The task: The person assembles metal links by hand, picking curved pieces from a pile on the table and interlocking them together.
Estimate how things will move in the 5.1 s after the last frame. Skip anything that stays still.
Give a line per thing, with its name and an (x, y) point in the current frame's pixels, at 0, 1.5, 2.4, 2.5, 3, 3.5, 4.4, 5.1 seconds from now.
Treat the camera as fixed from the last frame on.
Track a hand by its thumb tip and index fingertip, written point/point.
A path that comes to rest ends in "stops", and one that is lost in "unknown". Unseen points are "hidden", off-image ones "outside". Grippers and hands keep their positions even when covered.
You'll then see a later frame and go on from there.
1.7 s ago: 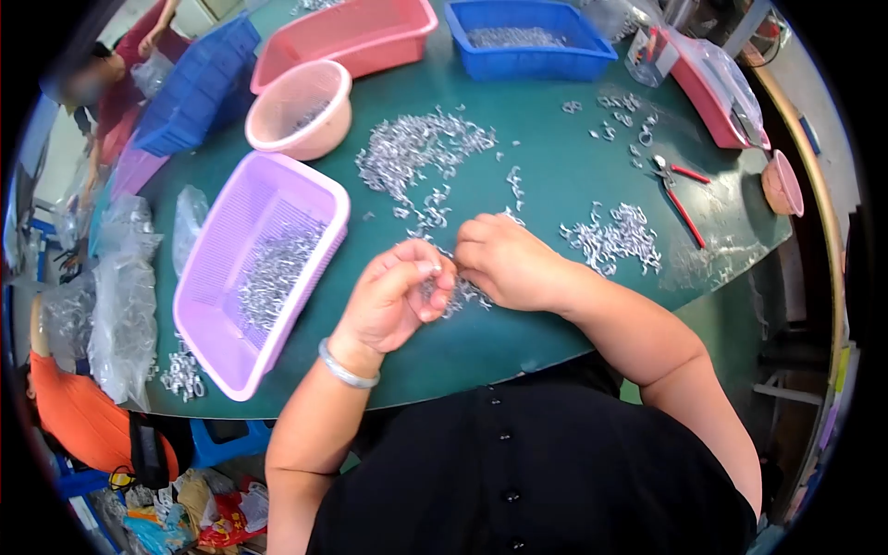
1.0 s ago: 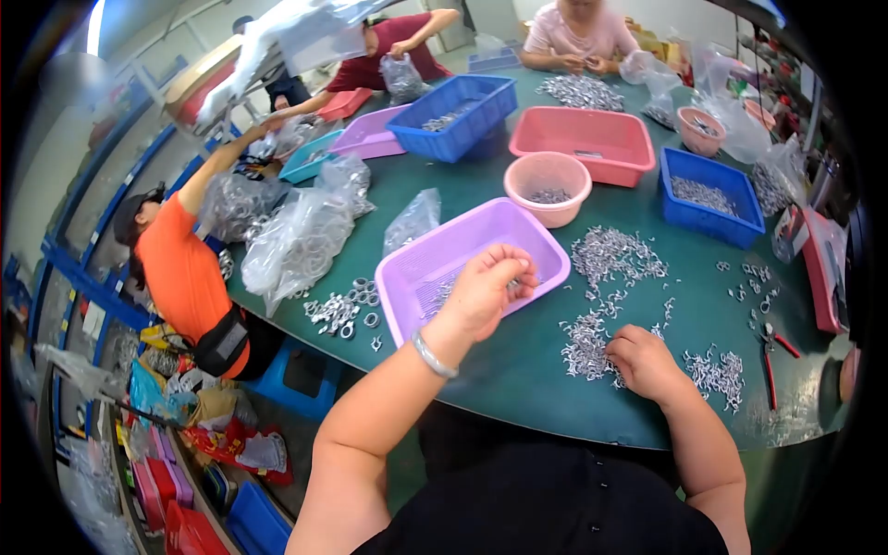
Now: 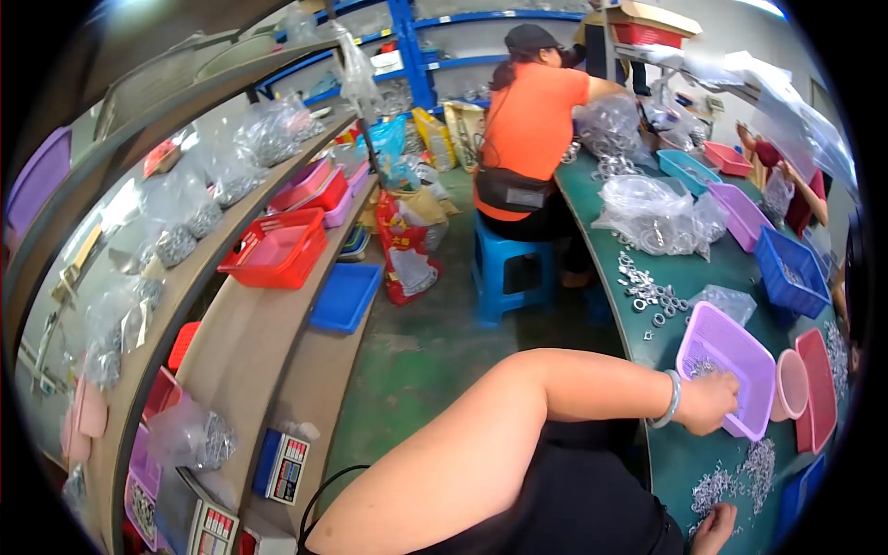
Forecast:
left hand: (715, 423)/(721, 413) (729, 502)/(729, 496) (735, 499)/(735, 494) (736, 499)/(735, 494) (745, 493)/(740, 488) (741, 502)/(734, 495) (745, 489)/(740, 494) (743, 492)/(740, 495)
right hand: (714, 513)/(720, 504) (729, 508)/(733, 506) (736, 504)/(735, 505) (737, 504)/(736, 506) (742, 499)/(745, 499) stops

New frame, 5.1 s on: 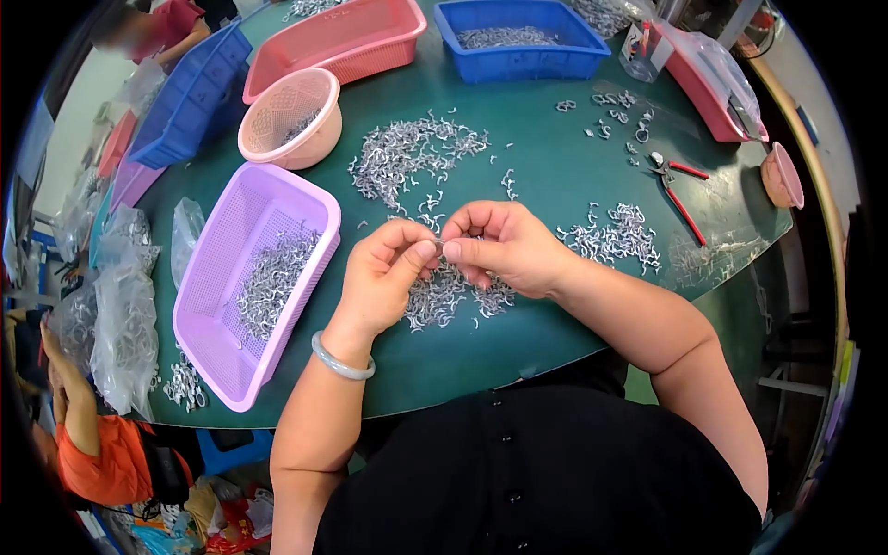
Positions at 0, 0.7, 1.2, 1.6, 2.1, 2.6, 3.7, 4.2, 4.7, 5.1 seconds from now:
handful of small curved metal pieces: (441, 246) (445, 246) (458, 245) (457, 235) (461, 234) (463, 231) (468, 239) (468, 241) (462, 239) (459, 243)
left hand: (429, 244)/(435, 245) (419, 241)/(437, 248) (412, 244)/(413, 239) (425, 241)/(426, 241) (430, 241)/(436, 249) (406, 233)/(412, 238) (419, 238)/(426, 244) (427, 239)/(432, 245) (387, 231)/(402, 230) (443, 256)/(442, 246)
right hand: (450, 247)/(449, 246) (453, 235)/(450, 240) (457, 238)/(439, 231) (457, 241)/(438, 223) (458, 245)/(437, 224) (461, 242)/(440, 220) (452, 248)/(436, 236) (451, 248)/(442, 244) (470, 243)/(442, 217) (469, 252)/(439, 216)

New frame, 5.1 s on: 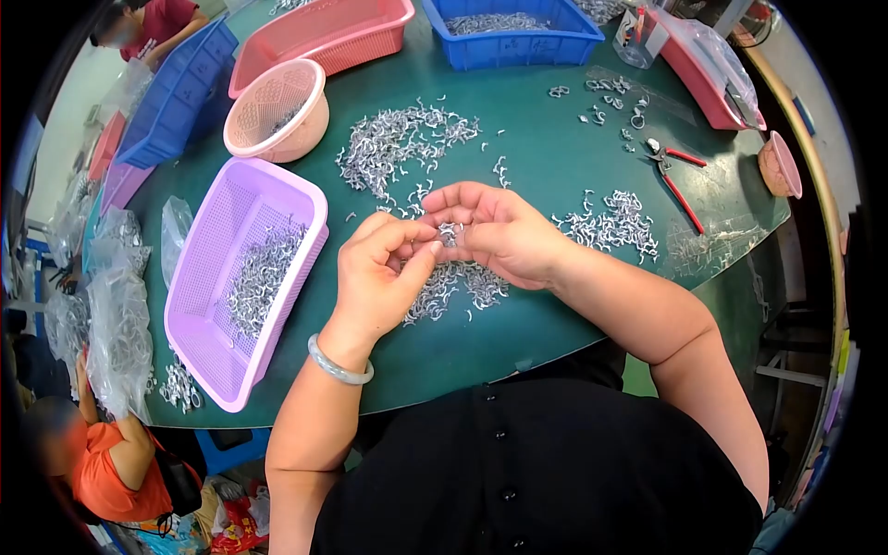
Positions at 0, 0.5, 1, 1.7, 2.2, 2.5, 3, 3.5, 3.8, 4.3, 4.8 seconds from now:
handful of small curved metal pieces: (450, 233) (448, 240) (456, 233) (457, 234) (455, 229) (447, 234) (436, 234) (463, 250) (466, 249) (453, 242) (452, 253)
left hand: (433, 248)/(432, 237) (418, 234)/(419, 238) (419, 233)/(425, 246) (403, 236)/(403, 235) (411, 233)/(412, 231) (435, 246)/(434, 235) (427, 240)/(424, 236) (427, 249)/(423, 228) (437, 249)/(422, 235) (394, 232)/(390, 226) (432, 246)/(436, 238)
right hand: (460, 243)/(428, 206) (453, 240)/(426, 215) (441, 238)/(434, 238) (448, 207)/(435, 216) (456, 227)/(434, 212) (458, 238)/(427, 206) (446, 235)/(431, 229) (447, 228)/(439, 233) (449, 224)/(440, 231) (455, 237)/(424, 211) (453, 250)/(418, 223)

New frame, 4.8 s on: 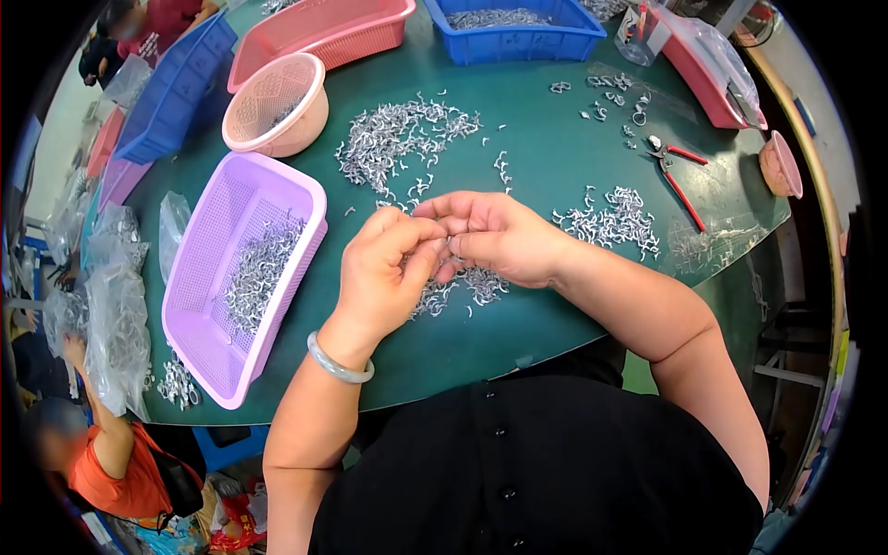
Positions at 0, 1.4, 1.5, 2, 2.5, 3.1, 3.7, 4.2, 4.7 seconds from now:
handful of small curved metal pieces: (452, 248) (472, 249) (473, 250) (471, 250) hidden hidden hidden (459, 209) (450, 216)
left hand: (433, 240)/(436, 233) (438, 245)/(438, 230) (435, 243)/(437, 227) (417, 229)/(417, 225) (406, 229)/(410, 228) (395, 213)/(405, 216) (421, 230)/(425, 230) (412, 228)/(409, 210) (414, 232)/(415, 213)
right hand: (454, 245)/(418, 218) (449, 216)/(427, 203) (451, 215)/(429, 203) (454, 207)/(427, 206) (447, 233)/(432, 228) (512, 226)/(516, 228) (537, 174)/(515, 176) (462, 161)/(436, 172) (464, 165)/(436, 173)

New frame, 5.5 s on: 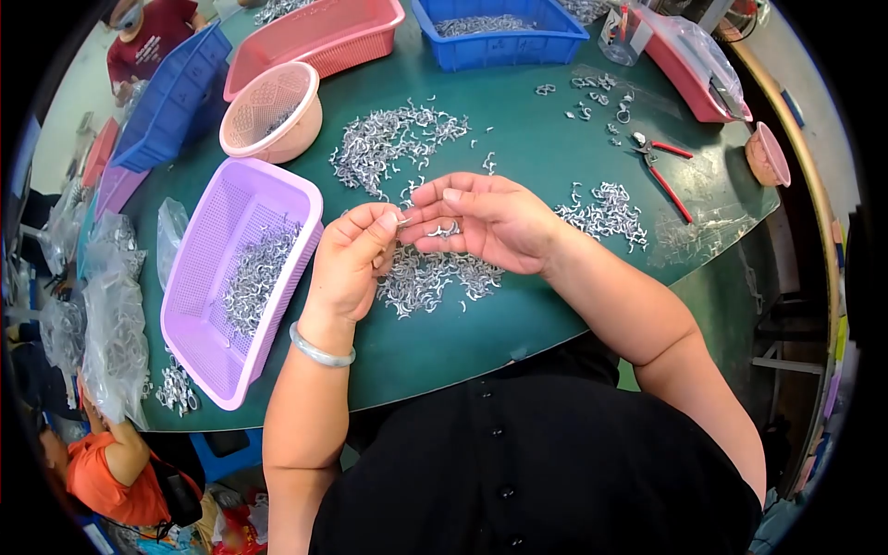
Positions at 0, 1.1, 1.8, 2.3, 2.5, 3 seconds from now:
left hand: (389, 217)/(400, 219) (418, 235)/(418, 222) (420, 233)/(419, 228) (421, 236)/(424, 232) (426, 239)/(426, 233) (412, 235)/(410, 226)
right hand: (446, 192)/(423, 200) (448, 196)/(425, 192) (444, 215)/(420, 203) (440, 222)/(420, 205) (441, 220)/(421, 206) (444, 202)/(424, 197)

